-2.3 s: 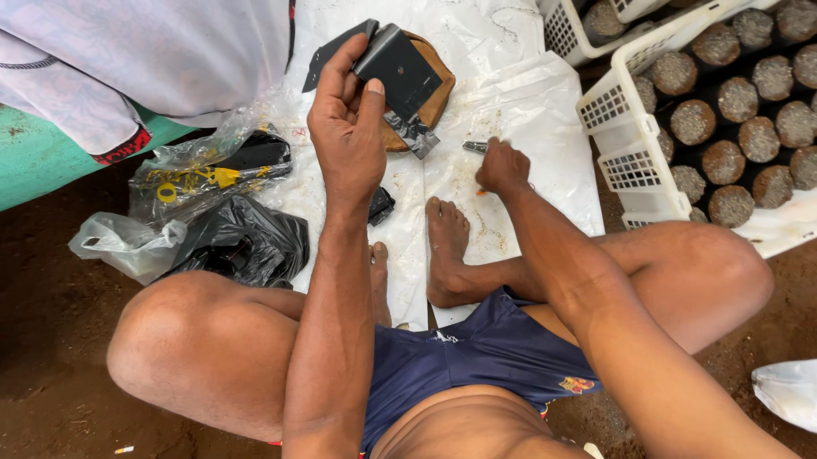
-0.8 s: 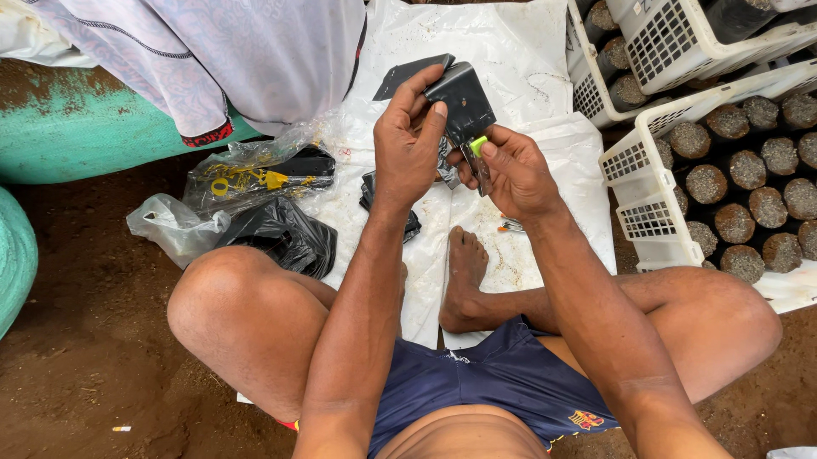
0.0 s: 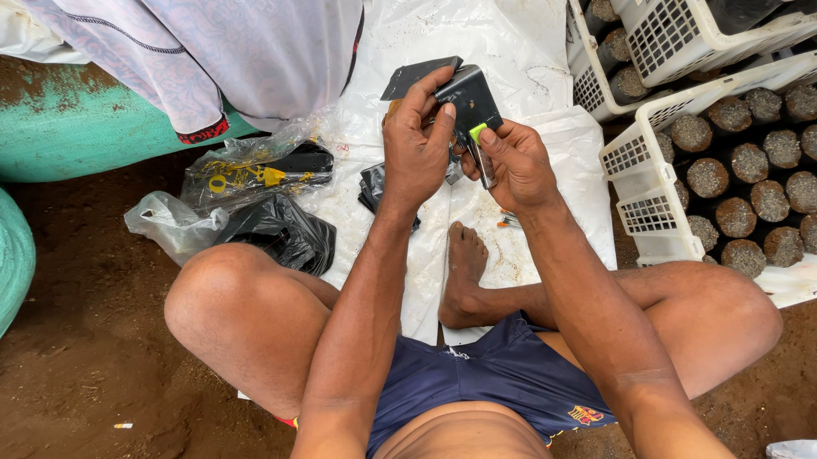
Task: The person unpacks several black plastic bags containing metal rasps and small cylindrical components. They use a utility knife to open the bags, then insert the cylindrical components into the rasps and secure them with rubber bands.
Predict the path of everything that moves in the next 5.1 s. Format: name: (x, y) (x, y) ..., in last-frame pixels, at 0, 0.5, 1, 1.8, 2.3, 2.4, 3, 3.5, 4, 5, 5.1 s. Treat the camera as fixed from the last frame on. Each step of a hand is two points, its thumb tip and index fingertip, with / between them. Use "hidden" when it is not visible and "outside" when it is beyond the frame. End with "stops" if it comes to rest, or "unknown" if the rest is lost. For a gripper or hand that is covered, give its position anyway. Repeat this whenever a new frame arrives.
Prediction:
folded black plastic bag: (457, 94) (461, 98) (443, 93) (388, 189) (387, 184) (379, 182) stops
green-tipped metal stapler: (483, 153) (480, 155) (488, 148) (496, 182) (479, 154) (467, 147) (468, 150) (462, 196) (465, 193) (462, 187) (464, 184)
small green staple box sleeve: hidden hidden hidden (450, 128) (450, 128) (450, 128) (458, 139) (439, 187) (437, 184) (420, 180) (417, 177)
left hand: (450, 106)/(448, 70) (450, 109)/(448, 74) (431, 103)/(426, 66) (392, 189)/(385, 166) (382, 183)/(353, 152) (395, 173)/(377, 145) (431, 156)/(426, 148) (441, 173)/(448, 172) (442, 175)/(429, 170) (413, 162)/(411, 169) (410, 159)/(409, 165)
right hand: (487, 130)/(471, 134) (480, 133)/(467, 137) (482, 155)/(479, 144) (476, 191)/(488, 172) (466, 152)/(470, 146) (461, 139)/(462, 128) (448, 141)/(460, 133) (442, 185)/(443, 191) (439, 185)/(441, 172) (434, 185)/(437, 167) (437, 183)/(440, 165)

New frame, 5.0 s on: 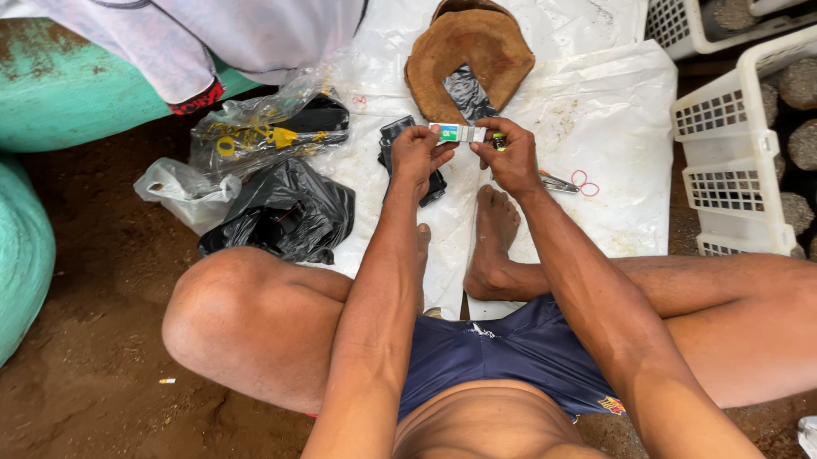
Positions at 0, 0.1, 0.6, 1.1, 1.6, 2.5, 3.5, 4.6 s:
green-tipped metal stapler: (498, 142) (500, 139) (532, 123) (518, 103) (531, 63) (524, 40) (510, 50) (504, 49)
small green staple box sleeve: (448, 133) (445, 129) (474, 154) (485, 167) stops
small inner tray of staples: (474, 134) (475, 131) (508, 106) (491, 88) (499, 52) (492, 44) (478, 44) (469, 47)
left hand: (441, 112)/(439, 121) (438, 109)/(436, 116) (481, 133)/(476, 121) (489, 75)/(470, 57) (489, 31)/(486, 25) (491, 42)/(479, 12) (482, 20)/(481, 24) (474, 22)/(477, 22)
right hand: (465, 140)/(469, 118) (468, 138)/(473, 115) (501, 109)/(513, 87) (488, 95)/(496, 74) (497, 62)/(503, 40) (501, 45)/(491, 24) (485, 37)/(480, 12) (474, 46)/(475, 40)

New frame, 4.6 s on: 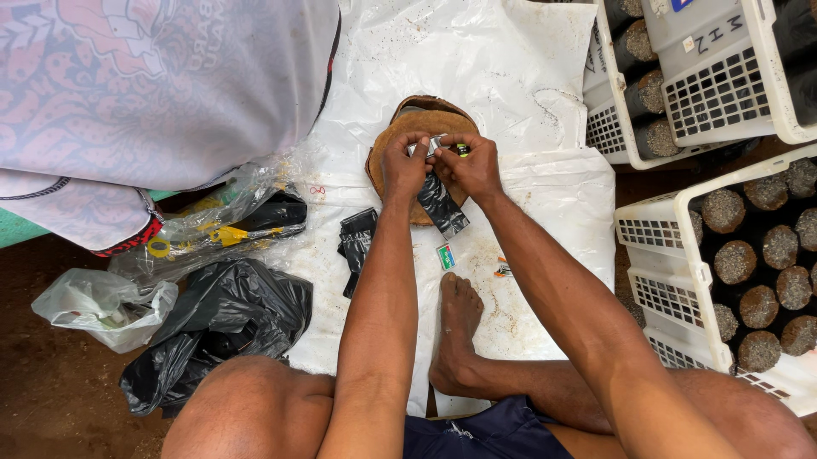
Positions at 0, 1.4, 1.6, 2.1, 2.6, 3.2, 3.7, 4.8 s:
green-tipped metal stapler: (461, 150) (459, 157) (461, 158) (464, 155) (477, 149) (474, 154) (479, 159) (486, 210)
left hand: (433, 127)/(435, 125) (439, 131)/(432, 125) (445, 134)/(444, 121) (439, 129)/(435, 124) (431, 131)/(427, 123) (414, 138)/(399, 111) (411, 144)/(401, 132) (495, 224)/(498, 228)
right hand: (433, 146)/(433, 139) (433, 145)/(431, 140) (438, 149)/(436, 141) (440, 146)/(443, 139) (448, 140)/(454, 140) (456, 157)/(459, 145) (467, 158)/(469, 153) (554, 198)/(561, 185)

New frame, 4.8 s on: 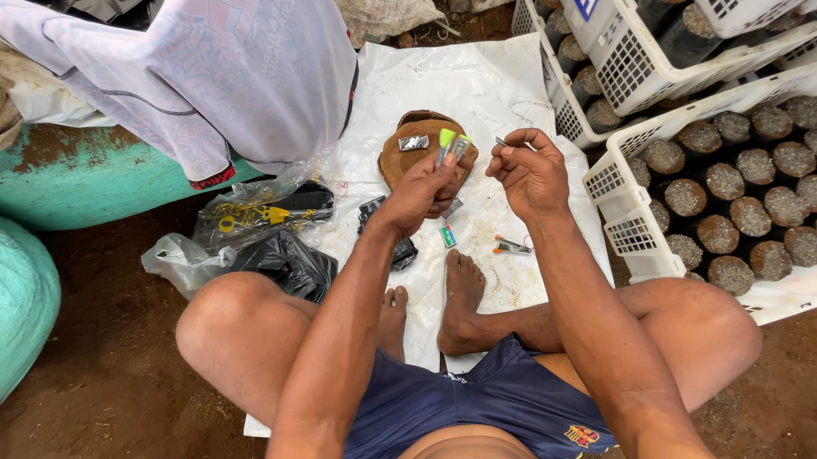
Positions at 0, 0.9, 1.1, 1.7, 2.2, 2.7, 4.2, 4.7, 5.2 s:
green-tipped metal stapler: (451, 150) (454, 168) (457, 167) (453, 176) (452, 178) (444, 192) (442, 238) (452, 213) (443, 207)
short silver staple strip: (500, 142) hidden hidden (481, 160) (477, 157) (492, 151) hidden (493, 155) (478, 176)
left hand: (456, 156)/(465, 169) (454, 173)/(464, 184) (458, 173)/(464, 178) (460, 186)/(449, 170) (453, 186)/(452, 174) (433, 166)/(441, 166) (450, 213)/(479, 215) (458, 197)/(465, 204) (444, 196)/(444, 214)
right hand: (508, 149)/(511, 139) (464, 176)/(468, 170) (468, 174)/(470, 163) (468, 170)/(477, 152) (464, 178)/(474, 150) (471, 170)/(485, 141) (480, 203)/(475, 168) (493, 189)/(494, 152) (484, 180)/(482, 171)

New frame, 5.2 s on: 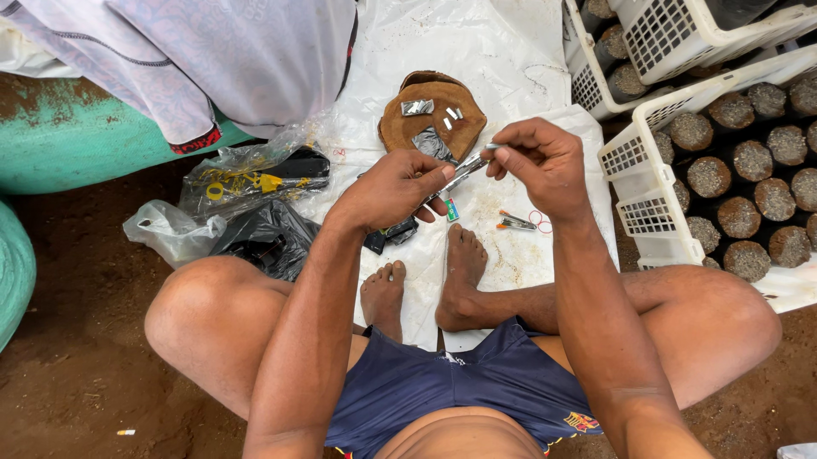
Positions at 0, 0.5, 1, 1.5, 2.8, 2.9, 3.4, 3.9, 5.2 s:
green-tipped metal stapler: (452, 180) (445, 186) (448, 186) (451, 191) (442, 201) (445, 195) (437, 162) (441, 186) (453, 195)
short silver staple strip: (493, 147) (467, 170) (465, 167) hidden hidden hidden hidden hidden hidden
left hand: (455, 168)/(453, 188) (457, 170)/(455, 183) (459, 178)/(458, 165) (461, 182)/(455, 149) (439, 202)/(408, 187) (442, 198)/(415, 190) (451, 150)/(449, 177) (439, 151)/(454, 169) (453, 162)/(470, 177)
right hand: (499, 151)/(497, 142) (475, 179)/(475, 165) (478, 178)/(475, 166) (466, 193)/(462, 180) (446, 207)/(435, 192) (448, 202)/(439, 184) (470, 166)/(473, 137) (456, 173)/(452, 166) (464, 164)/(469, 164)

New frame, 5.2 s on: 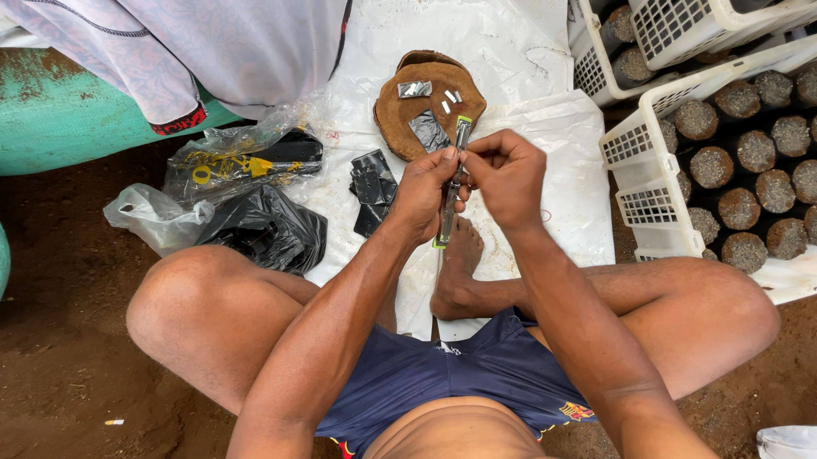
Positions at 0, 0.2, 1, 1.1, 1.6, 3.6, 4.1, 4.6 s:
green-tipped metal stapler: (452, 182) (457, 184) (450, 152) (483, 149) (521, 165) stops
orange-tipped metal stapler: hidden hidden hidden hidden (508, 216) (468, 170) (469, 169) (465, 163)
left hand: (453, 147)/(469, 163) (455, 149)/(473, 162) (426, 147)/(429, 142) (431, 150)/(434, 148) (428, 152)/(434, 157) unknown
right hand: (464, 150)/(469, 149) (484, 141)/(485, 139) (451, 174)/(445, 176) (471, 163)/(468, 164) (517, 180)/(524, 185) (464, 185)/(471, 171) (464, 183)/(473, 169) (454, 178)/(465, 161)

